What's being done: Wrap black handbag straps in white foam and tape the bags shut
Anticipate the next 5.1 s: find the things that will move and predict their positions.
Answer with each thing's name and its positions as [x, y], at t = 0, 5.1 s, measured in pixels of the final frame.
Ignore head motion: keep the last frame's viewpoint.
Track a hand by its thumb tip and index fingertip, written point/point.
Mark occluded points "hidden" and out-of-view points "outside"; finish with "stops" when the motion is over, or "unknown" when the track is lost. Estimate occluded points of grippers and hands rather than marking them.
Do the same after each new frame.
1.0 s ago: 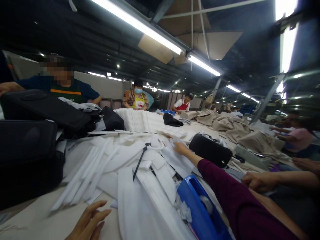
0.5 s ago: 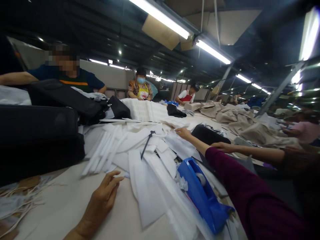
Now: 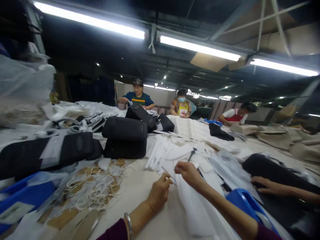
black handbag with foam-wrapped straps: [125, 128] [141, 160]
left hand: [164, 185]/[171, 183] [115, 136]/[112, 137]
right hand: [175, 167]/[174, 171] [155, 130]/[156, 130]

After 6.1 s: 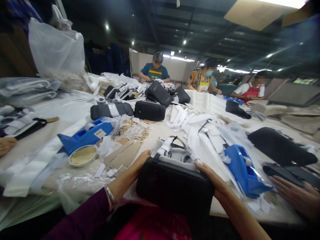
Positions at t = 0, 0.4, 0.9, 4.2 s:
black handbag with foam-wrapped straps: [175, 181] [174, 176] [160, 173] [176, 164]
right hand: [195, 162]/[191, 160] [198, 160]/[200, 155] [172, 167]/[168, 158] [206, 163]/[198, 154]

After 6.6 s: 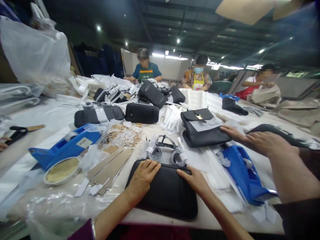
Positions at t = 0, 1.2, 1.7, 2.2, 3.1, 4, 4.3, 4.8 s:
black handbag with foam-wrapped straps: [163, 183] [162, 182] [158, 166] [157, 161] [165, 182] [163, 183] stops
left hand: [149, 174]/[162, 168] [162, 174]/[170, 168] [170, 176]/[174, 165] [166, 180]/[171, 170] [169, 179]/[179, 164] [167, 181]/[178, 170] [167, 183]/[178, 170] [170, 180]/[176, 170]
right hand: [179, 172]/[183, 173] [170, 165]/[168, 155] [169, 131]/[163, 130] [168, 123]/[167, 120] unknown

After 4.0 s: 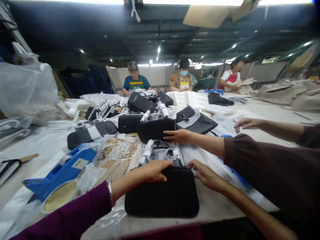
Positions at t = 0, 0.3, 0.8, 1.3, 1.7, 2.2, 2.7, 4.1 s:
black handbag with foam-wrapped straps: [162, 185] [161, 187] [162, 187] [160, 174] [159, 169] [160, 168] [159, 168] [159, 186]
left hand: [165, 182]/[174, 169] [164, 184]/[173, 169] [167, 180]/[172, 170] [167, 170]/[166, 170] [169, 171]/[168, 168] [168, 169]/[168, 168] [168, 169]/[168, 168] [163, 169]/[167, 166]
right hand: [176, 138]/[169, 145] [185, 167]/[181, 166] [192, 164]/[185, 161] [176, 139]/[171, 133] [154, 131]/[153, 125] [155, 131]/[154, 126] [154, 130]/[155, 127] [167, 164]/[158, 161]

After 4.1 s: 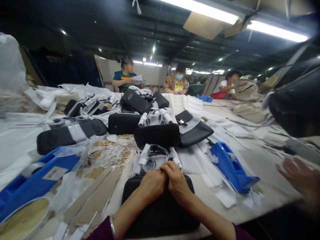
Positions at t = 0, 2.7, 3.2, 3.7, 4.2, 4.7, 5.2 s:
black handbag with foam-wrapped straps: [159, 200] [159, 169] [158, 168] [152, 198] [152, 198] [150, 193] [157, 189]
black handbag with foam-wrapped straps: [157, 133] hidden hidden [163, 113] stops
right hand: [168, 174]/[159, 171] [142, 148]/[139, 146] [141, 149]/[142, 147] [152, 140]/[148, 139] [170, 132]/[170, 129] [171, 134]/[171, 130] [154, 133]/[154, 132]

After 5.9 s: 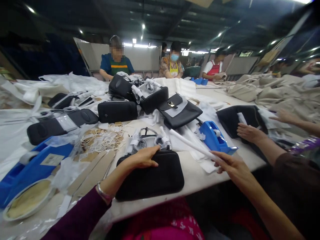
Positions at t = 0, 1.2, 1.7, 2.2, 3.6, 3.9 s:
black handbag with foam-wrapped straps: [150, 171] [148, 175] [152, 175] [150, 186] [151, 181] [148, 186]
rolled white foam strip: [196, 146] [194, 143] [150, 119] [150, 120] hidden hidden
left hand: [156, 166]/[160, 155] [157, 167]/[163, 154] [157, 169]/[157, 157] [156, 166]/[159, 160] [148, 174]/[150, 160] [146, 177]/[147, 163]
right hand: [215, 159]/[211, 153] [219, 147]/[209, 142] [161, 120]/[158, 119] [160, 125]/[159, 123] [155, 168]/[152, 157] [153, 167]/[146, 160]

